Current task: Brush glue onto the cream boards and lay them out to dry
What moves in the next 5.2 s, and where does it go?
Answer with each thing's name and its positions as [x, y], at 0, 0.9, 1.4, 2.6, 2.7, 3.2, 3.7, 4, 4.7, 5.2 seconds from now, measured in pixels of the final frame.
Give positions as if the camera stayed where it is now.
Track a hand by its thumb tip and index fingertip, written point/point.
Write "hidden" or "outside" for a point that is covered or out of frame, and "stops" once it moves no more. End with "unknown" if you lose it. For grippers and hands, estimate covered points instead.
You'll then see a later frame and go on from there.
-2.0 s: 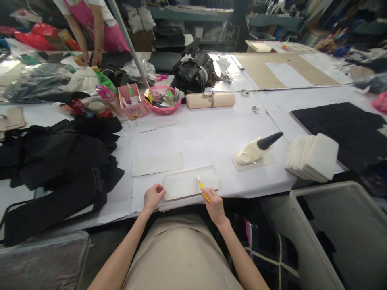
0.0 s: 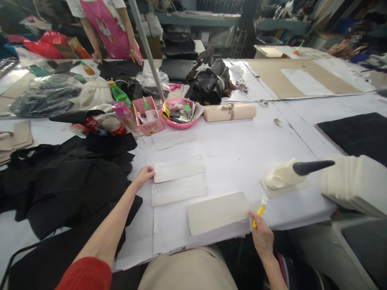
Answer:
yellow-handled glue brush: [261, 211] [210, 177] [211, 180] [255, 198] [255, 200] [270, 206] [289, 192] [285, 194] [294, 199] [221, 227]
cream board: [218, 213] [218, 213] [218, 213] [216, 214] [216, 216] [213, 221] stops
left hand: [157, 173]/[153, 172] [151, 172]/[150, 171] [151, 191]/[152, 187] [187, 217]/[185, 214] [191, 223]/[189, 220] [189, 228]/[184, 229] [190, 229]/[184, 234] [189, 229]/[184, 234] [188, 230]/[185, 234] [189, 232]/[186, 233]
right hand: [253, 219]/[250, 212] [208, 190]/[203, 186] [210, 192]/[205, 188] [245, 205]/[244, 202] [245, 206]/[243, 204] [263, 213]/[260, 204] [292, 195]/[285, 190] [282, 195]/[280, 191] [300, 199]/[295, 197] [231, 229]/[225, 224]

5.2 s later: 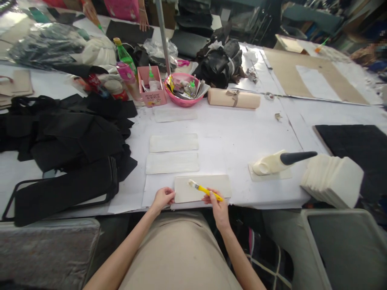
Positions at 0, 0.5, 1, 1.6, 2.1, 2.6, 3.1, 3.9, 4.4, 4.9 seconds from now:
yellow-handled glue brush: [204, 190] [195, 186] [230, 192] [217, 200] [273, 176] [268, 180] [210, 193] [215, 193] [184, 196] [219, 201]
right hand: [213, 192]/[209, 189] [201, 186]/[199, 185] [230, 196]/[229, 192] [221, 203]/[219, 200] [275, 177]/[271, 176] [269, 184]/[266, 181] [219, 194]/[215, 192] [218, 200]/[216, 195] [185, 205]/[181, 200] [222, 209]/[218, 203]

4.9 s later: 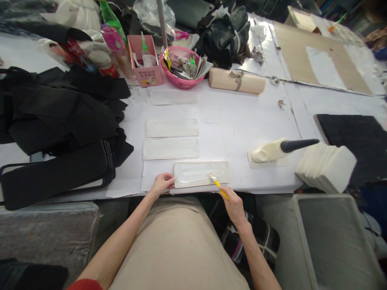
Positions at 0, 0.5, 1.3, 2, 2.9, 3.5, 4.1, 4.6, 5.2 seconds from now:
yellow-handled glue brush: [219, 186] [191, 192] [236, 189] [212, 184] [241, 176] [212, 178] [235, 180] [222, 174] [191, 190]
right hand: [221, 193]/[217, 188] [194, 202]/[190, 198] [239, 193]/[236, 190] [223, 186]/[220, 183] [240, 179]/[238, 176] [217, 183]/[215, 178] [233, 182]/[232, 179] [227, 178]/[225, 176] [195, 193]/[193, 191]

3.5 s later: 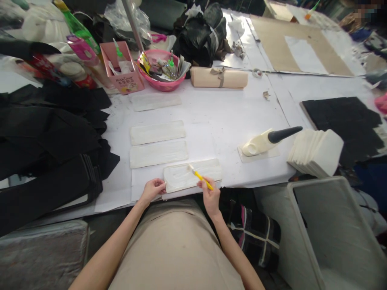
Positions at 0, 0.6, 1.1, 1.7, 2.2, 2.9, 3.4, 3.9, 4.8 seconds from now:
yellow-handled glue brush: [201, 178] [224, 177] [212, 172] [181, 193] [230, 188] [221, 179] [227, 186] [237, 188] [225, 167]
cream board: [193, 175] [192, 175] [192, 175] [192, 175] [192, 176] [190, 176] [192, 176] [193, 175] [179, 136]
left hand: [169, 183]/[164, 186] [169, 183]/[164, 185] [169, 183]/[164, 185] [169, 184]/[165, 186] [169, 184]/[164, 186] [169, 184]/[165, 187] [169, 183]/[165, 187] [168, 183]/[164, 186] [163, 135]/[158, 137]
right hand: [205, 182]/[204, 178] [222, 180]/[222, 177] [217, 176]/[215, 174] [185, 196]/[183, 194] [229, 190]/[227, 188] [228, 184]/[226, 180] [231, 191]/[230, 186] [237, 193]/[236, 189] [217, 177]/[216, 169]

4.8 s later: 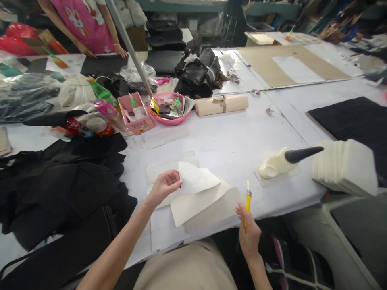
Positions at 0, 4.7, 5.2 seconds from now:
cream board: [197, 179] [169, 145] [169, 148]
left hand: [182, 181]/[177, 183] [149, 137]/[148, 140] [142, 125]/[142, 128]

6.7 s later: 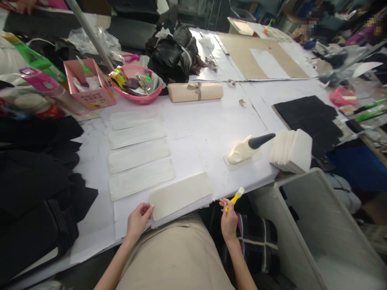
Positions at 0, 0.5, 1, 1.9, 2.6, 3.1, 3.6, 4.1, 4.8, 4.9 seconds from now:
yellow-handled glue brush: [234, 200] [250, 176] [243, 160] [247, 174] [170, 198] [174, 206] [169, 210] [219, 195] [213, 190] [214, 190]
right hand: [225, 205]/[222, 200] [255, 179]/[251, 175] [244, 160]/[240, 159] [255, 178]/[250, 173] [177, 195]/[175, 195] [181, 202]/[179, 203] [175, 207]/[173, 207] [220, 197]/[219, 194] [216, 192]/[215, 189] [214, 194]/[214, 190]

